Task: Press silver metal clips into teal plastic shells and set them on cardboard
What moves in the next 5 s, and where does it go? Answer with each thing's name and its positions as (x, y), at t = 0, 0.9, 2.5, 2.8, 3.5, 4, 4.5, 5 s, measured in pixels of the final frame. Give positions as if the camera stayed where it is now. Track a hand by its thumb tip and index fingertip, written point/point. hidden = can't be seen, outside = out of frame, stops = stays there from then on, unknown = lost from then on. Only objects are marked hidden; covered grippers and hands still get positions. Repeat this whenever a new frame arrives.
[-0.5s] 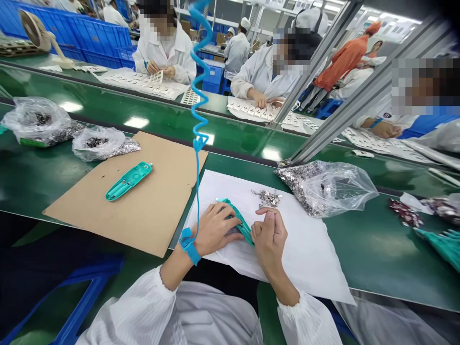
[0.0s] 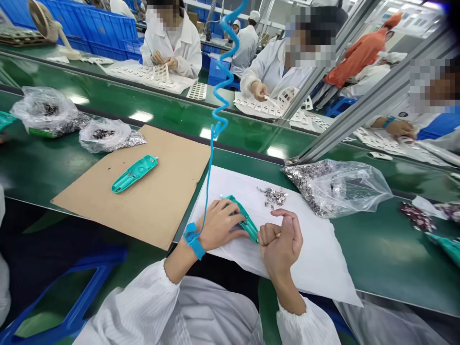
teal plastic shell: (243, 218) (239, 210) (371, 244) stops
teal plastic shell: (135, 173) (135, 173) (135, 173) (135, 171) (229, 205) (242, 212) stops
silver metal clip: hidden hidden hidden hidden (276, 205) (279, 217) (283, 221) (285, 218)
left hand: (250, 236)/(244, 222) (240, 225)/(247, 203) (155, 180)/(145, 168) (132, 177)/(120, 168) (233, 211)/(226, 190) (251, 242)/(242, 207) (240, 241)/(245, 206) (240, 239)/(245, 201)
right hand: (287, 216)/(274, 219) (244, 215)/(250, 208) (305, 220)/(301, 215) (276, 207)/(270, 205) (280, 207)/(277, 211) (286, 217)/(280, 219) (288, 222)/(281, 223) (289, 219)/(286, 223)

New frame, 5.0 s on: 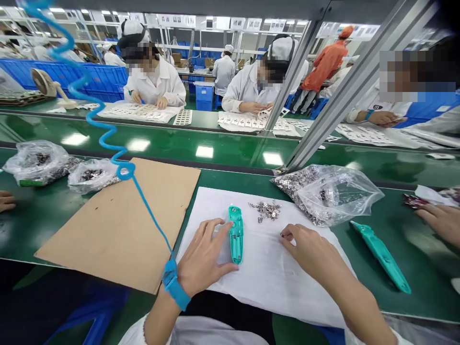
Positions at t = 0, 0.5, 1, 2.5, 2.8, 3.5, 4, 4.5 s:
teal plastic shell: (236, 235) (233, 236) (235, 236) (241, 242) stops
small wooden stick: hidden hidden hidden (253, 230) (253, 230) (252, 232) (251, 234) (262, 242)
silver metal clip: (282, 236) (246, 257) (242, 261) hidden hidden hidden hidden hidden
left hand: (235, 268)/(234, 225) (237, 273)/(234, 236) (245, 276)/(239, 238) (242, 256)/(241, 243) (241, 255)/(241, 243) (243, 255)/(241, 243) (237, 248)/(240, 243) (237, 247)/(236, 244)
right hand: (286, 237)/(285, 241) (252, 257)/(248, 260) (247, 260)/(243, 265) (258, 203)/(248, 210) (258, 203)/(249, 209) (253, 208)/(249, 212) (255, 207)/(252, 210) (249, 214)/(243, 218)

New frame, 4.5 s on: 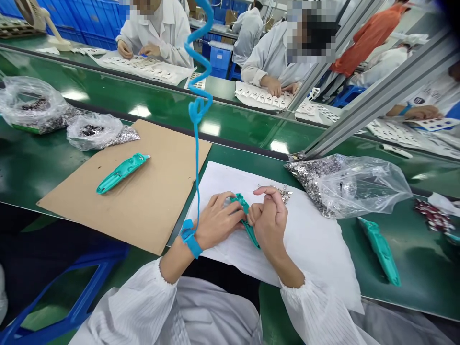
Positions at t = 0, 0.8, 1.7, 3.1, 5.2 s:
teal plastic shell: (247, 219) (248, 224) (247, 221) (250, 220) (398, 247)
teal plastic shell: (122, 172) (122, 172) (122, 172) (122, 172) (131, 173)
small wooden stick: (276, 222) (295, 238) hidden hidden hidden
left hand: (243, 223)/(241, 220) (248, 238)/(246, 223) (251, 240)/(247, 224) (239, 229)/(254, 215) (133, 178)/(116, 171)
right hand: (266, 193)/(258, 196) (324, 211)/(300, 207) (285, 211)/(271, 216) (245, 226)/(249, 222) (334, 185)/(334, 188)

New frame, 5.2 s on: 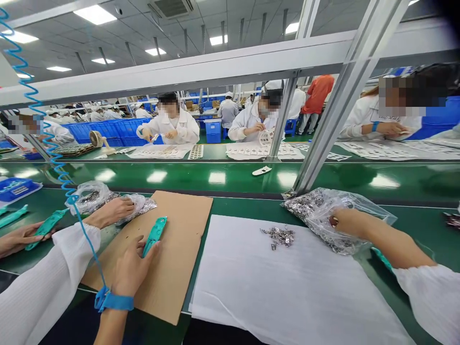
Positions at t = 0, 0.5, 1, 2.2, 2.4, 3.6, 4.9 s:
teal plastic shell: (154, 237) (157, 239) (159, 235) (264, 266) (263, 265) (262, 265) (267, 269)
left hand: (155, 241)/(143, 237) (161, 243)/(151, 246) (162, 243)/(153, 243) (269, 304)/(267, 267) (270, 303)/(267, 268) (270, 308)/(264, 261) (282, 311)/(271, 270)

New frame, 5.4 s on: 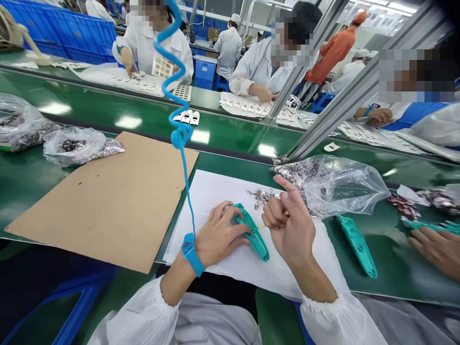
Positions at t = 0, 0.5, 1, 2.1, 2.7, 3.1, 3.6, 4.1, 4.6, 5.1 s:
small wooden stick: (267, 224) (266, 227) (261, 229) hidden hidden hidden hidden hidden (296, 226) (270, 225)
right hand: (284, 192)/(275, 182) (279, 197)/(264, 199) (276, 196)/(261, 201) (255, 238)/(252, 242) (260, 236)/(259, 237) (259, 238)/(250, 237) (272, 235)/(251, 234) (278, 238)/(252, 238) (310, 198)/(288, 206) (280, 197)/(269, 207)

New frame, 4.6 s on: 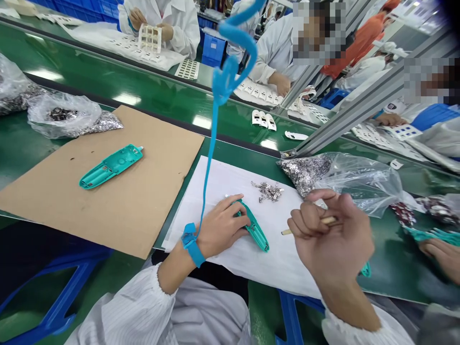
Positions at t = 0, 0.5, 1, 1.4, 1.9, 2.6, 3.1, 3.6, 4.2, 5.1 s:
small wooden stick: (313, 225) (279, 221) (272, 225) (271, 224) (274, 225) (278, 227) (300, 236) (294, 239) (287, 238) (292, 246)
left hand: (248, 230)/(249, 228) (251, 234)/(247, 231) (252, 236)/(246, 231) (251, 235)/(246, 232) (250, 236)/(246, 233) (250, 237)/(247, 233) (253, 238)/(248, 231) (256, 240)/(259, 220) stops
right hand: (333, 197)/(306, 204) (295, 193)/(281, 202) (286, 199)/(266, 208) (285, 198)/(267, 206) (281, 201)/(263, 208) (298, 205)/(277, 213) (327, 214)/(309, 219) (322, 217)/(301, 220) (324, 220)/(303, 223) (331, 228)/(312, 234)

